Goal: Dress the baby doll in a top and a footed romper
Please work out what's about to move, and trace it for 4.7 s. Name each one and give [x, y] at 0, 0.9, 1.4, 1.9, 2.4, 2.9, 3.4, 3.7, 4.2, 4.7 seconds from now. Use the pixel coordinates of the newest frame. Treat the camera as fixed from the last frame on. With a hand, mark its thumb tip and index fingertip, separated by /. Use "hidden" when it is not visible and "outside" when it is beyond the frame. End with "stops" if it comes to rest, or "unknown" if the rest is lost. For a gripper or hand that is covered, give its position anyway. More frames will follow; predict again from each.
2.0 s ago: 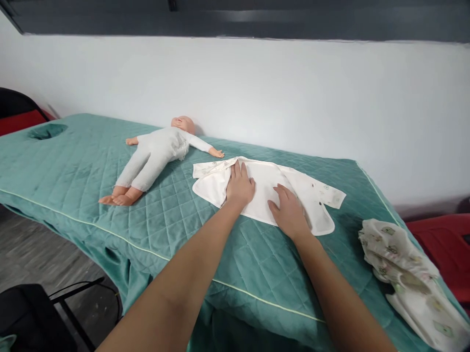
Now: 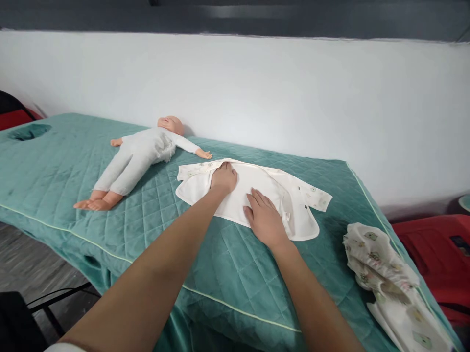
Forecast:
baby doll with white cloth body: [140, 153] [140, 153] [140, 153] [150, 147] [247, 174] [253, 183] [258, 190] [255, 191] stops
white printed long-sleeved baby top: [248, 192] [248, 192] [248, 192] [248, 192] [248, 192] [248, 192] [229, 198] [231, 196] [226, 194] [224, 195]
left hand: [232, 169]/[229, 163] [239, 195]/[239, 187] [127, 151]/[124, 144] [134, 140]/[150, 151] [224, 171]/[231, 167] [229, 170]/[230, 183] [220, 171]/[224, 175] [213, 165]/[214, 166] [198, 148]/[197, 157] [216, 153]/[218, 158]
right hand: [246, 207]/[246, 195] [223, 239]/[231, 216] [170, 140]/[180, 127] unknown

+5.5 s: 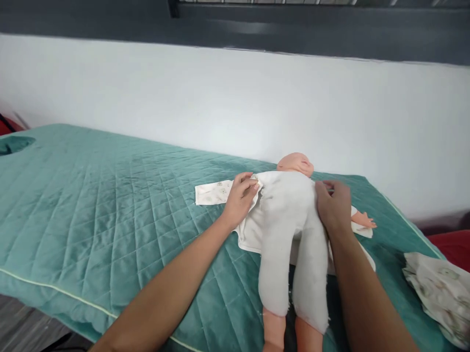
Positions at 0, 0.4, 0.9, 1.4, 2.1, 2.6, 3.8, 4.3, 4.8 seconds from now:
baby doll with white cloth body: [292, 217] [290, 215] [269, 206] [282, 212] stops
white printed long-sleeved baby top: [255, 213] [255, 208] [297, 227] [268, 207] [272, 204] [266, 205] [259, 202] stops
left hand: [256, 183]/[260, 186] [271, 176]/[274, 178] [266, 164]/[267, 172] [300, 179]/[299, 186] [287, 249]/[283, 242] [227, 214]/[222, 197] [203, 191]/[200, 176] [196, 176]/[196, 174] [195, 177]/[193, 170]
right hand: [317, 179]/[320, 177] [319, 188]/[323, 192] [298, 187]/[295, 178] [309, 186]/[304, 182] [305, 191]/[304, 184] [303, 193]/[301, 185] stops

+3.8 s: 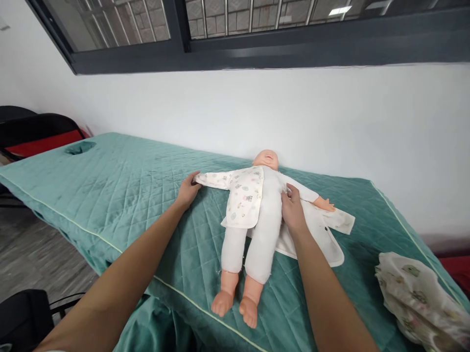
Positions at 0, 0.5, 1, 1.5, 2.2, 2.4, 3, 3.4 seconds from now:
white printed long-sleeved baby top: [248, 197] [249, 198] [250, 199] [247, 198] [243, 195] [244, 196] [253, 203] [285, 223]
left hand: [201, 184]/[200, 172] [197, 172]/[198, 171] [196, 172]/[195, 167] [195, 175]/[199, 170] [220, 222]/[223, 220] [217, 224]/[218, 225] [272, 173]/[272, 174] [306, 199]/[311, 195]

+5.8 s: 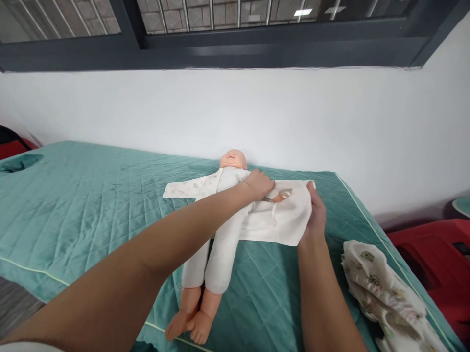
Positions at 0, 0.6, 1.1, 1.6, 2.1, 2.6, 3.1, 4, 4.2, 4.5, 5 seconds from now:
white printed long-sleeved baby top: [250, 209] [233, 201] [227, 206] [229, 205] [227, 200] [227, 200] [227, 200] [228, 198] [240, 196] [253, 205] [253, 205]
left hand: [265, 195]/[267, 189] [259, 168]/[255, 173] [244, 177]/[259, 169] [235, 172]/[245, 170] [198, 207]/[204, 197] [196, 238]/[198, 234] [192, 234]/[196, 235] [192, 209]/[190, 222] [179, 206]/[180, 219] [168, 207]/[171, 220] [178, 215]/[174, 207]

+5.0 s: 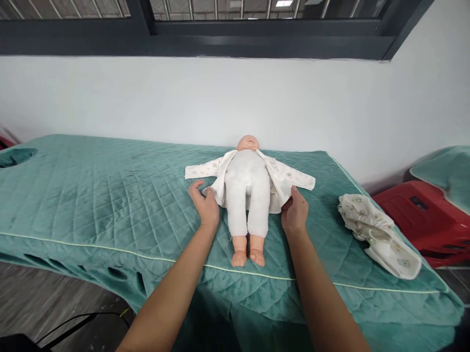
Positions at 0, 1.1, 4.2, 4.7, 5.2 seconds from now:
white printed long-sleeved baby top: [270, 175] [271, 174] [267, 161] stops
left hand: [208, 188]/[204, 182] [221, 183]/[223, 180] [230, 158]/[233, 164] [224, 162]/[222, 164] [238, 167]/[233, 158]
right hand: [294, 185]/[286, 195] [272, 191]/[275, 184] [271, 163]/[271, 165] [271, 166]/[278, 163] [263, 191]/[269, 174]

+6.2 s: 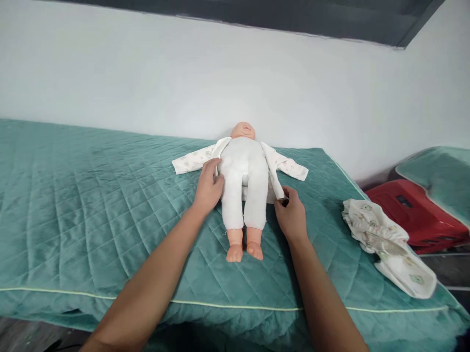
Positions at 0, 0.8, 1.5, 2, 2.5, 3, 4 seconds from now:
cream printed footed romper: [386, 242] [386, 242] [374, 226] [342, 327] outside outside [274, 346]
left hand: [221, 178]/[223, 161] [214, 195]/[215, 195] [207, 224]/[201, 237] [311, 333]/[330, 284] unknown
right hand: [277, 199]/[279, 186] [274, 201]/[282, 192] [369, 233]/[385, 219] [318, 302]/[292, 240] unknown

